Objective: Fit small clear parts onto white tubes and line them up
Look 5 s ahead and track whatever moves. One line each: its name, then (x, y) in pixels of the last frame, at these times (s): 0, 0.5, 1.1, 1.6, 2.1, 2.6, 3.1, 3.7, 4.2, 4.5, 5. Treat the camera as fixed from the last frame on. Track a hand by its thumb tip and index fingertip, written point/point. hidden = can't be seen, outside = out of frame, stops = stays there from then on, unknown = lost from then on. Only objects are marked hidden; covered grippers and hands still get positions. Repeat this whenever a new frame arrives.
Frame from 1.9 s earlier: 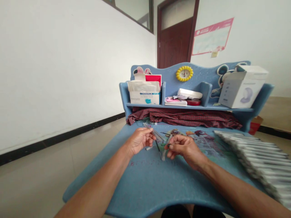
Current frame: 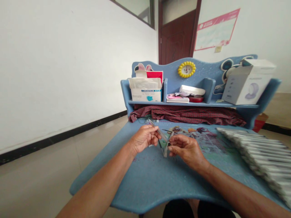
translucent white pen tube: (158, 131) (158, 132) (159, 132) (159, 132) (159, 132) (159, 132) (160, 132) (161, 132) (162, 133) stops
right hand: (168, 148)/(170, 144) (169, 147)/(170, 143) (171, 145)/(173, 142) (170, 145)/(173, 142) (170, 143)/(174, 141) (172, 143)/(172, 142) (174, 138)/(174, 145) (176, 134)/(175, 143) (177, 135)/(176, 143) stops

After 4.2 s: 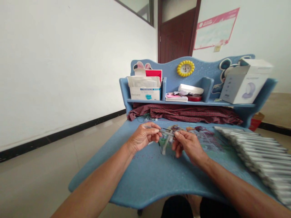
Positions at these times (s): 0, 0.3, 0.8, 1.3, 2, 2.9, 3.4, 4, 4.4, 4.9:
translucent white pen tube: (161, 131) (161, 129) (162, 131) (163, 131) (165, 132) (189, 131) (189, 135) (190, 137) (189, 135) (188, 134)
left hand: (159, 131)/(159, 129) (158, 126)/(160, 127) (159, 128)/(160, 127) (159, 130)/(161, 128) (159, 129)/(159, 127) (153, 133)/(150, 133) (152, 146)/(151, 145) (154, 139)/(153, 139) (153, 139)/(151, 139) (152, 143)/(150, 142)
right hand: (175, 133)/(174, 141) (174, 132)/(174, 141) (176, 132)/(176, 141) (175, 133)/(176, 142) (175, 133)/(175, 142) (192, 131)/(193, 134) (178, 140)/(179, 141) (172, 145)/(169, 145) (179, 136)/(179, 138) (193, 135)/(191, 134)

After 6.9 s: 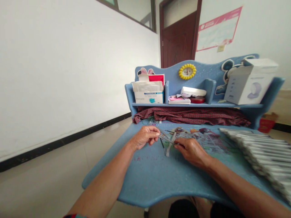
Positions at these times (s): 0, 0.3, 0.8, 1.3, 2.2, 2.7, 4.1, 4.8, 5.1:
translucent white pen tube: (168, 140) (167, 142) (168, 145) (187, 133) (196, 140) stops
translucent white pen tube: (171, 141) (171, 141) (171, 141) (171, 141) (171, 141) (174, 141) (173, 133) (179, 131) (181, 132)
small clear pen cap: (160, 135) (160, 138) (162, 140) (176, 126) (185, 131) stops
thin dark pen refill: (162, 142) (162, 142) (162, 142) (162, 142) (163, 144) (162, 147) (151, 146) (153, 144) (152, 144)
small clear pen cap: (167, 153) (167, 153) (167, 153) (167, 153) (167, 153) (174, 155) stops
left hand: (160, 135)/(160, 135) (161, 136)/(160, 136) (162, 138)/(160, 139) (161, 131)/(161, 133) (165, 143)/(165, 144) (162, 145)/(162, 147) (152, 144)/(151, 145) (157, 142)/(158, 142) (159, 142)/(158, 142)
right hand: (177, 146)/(174, 148) (175, 149)/(175, 153) (176, 151)/(176, 154) (189, 136)/(190, 138) (178, 144)/(176, 146) (177, 150)/(174, 152) (181, 138)/(182, 141) (190, 131)/(191, 133) (192, 131)/(194, 132)

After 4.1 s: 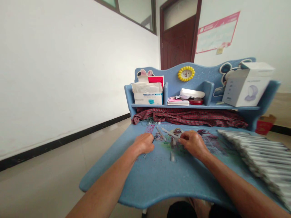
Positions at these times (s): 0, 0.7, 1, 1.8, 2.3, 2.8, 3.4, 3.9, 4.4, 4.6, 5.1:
translucent white pen tube: (172, 134) (178, 133) (180, 133) (181, 137) (181, 142) (173, 144) (168, 140) (158, 149) (158, 146) (156, 155) (164, 137)
thin dark pen refill: (150, 147) (152, 145) (151, 145) (154, 143) (161, 146) (165, 145) hidden hidden hidden hidden hidden
left hand: (150, 145)/(150, 147) (155, 143)/(156, 143) (157, 143)/(156, 143) (156, 145)/(156, 145) (156, 147)/(156, 148) (160, 146)/(159, 146) (160, 131)/(159, 136) (157, 125)/(158, 134) (159, 129)/(159, 137) (159, 127)/(159, 136) (156, 130)/(158, 134)
right hand: (180, 139)/(181, 142) (189, 133)/(190, 134) (190, 133)/(192, 134) (191, 136)/(194, 138) (192, 139)/(193, 141) (185, 141)/(186, 142) (179, 139)/(181, 142) (169, 148)/(171, 150) (171, 146)/(173, 148) (168, 149)/(170, 152) (176, 138)/(177, 142)

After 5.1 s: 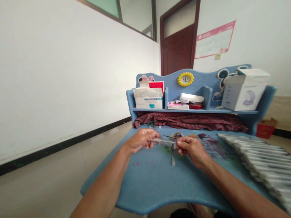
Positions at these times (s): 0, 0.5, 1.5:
left hand: (157, 134)/(159, 138) (145, 131)/(146, 132) unknown
right hand: (177, 142)/(177, 146) (181, 138)/(179, 141) (175, 137)/(173, 137)

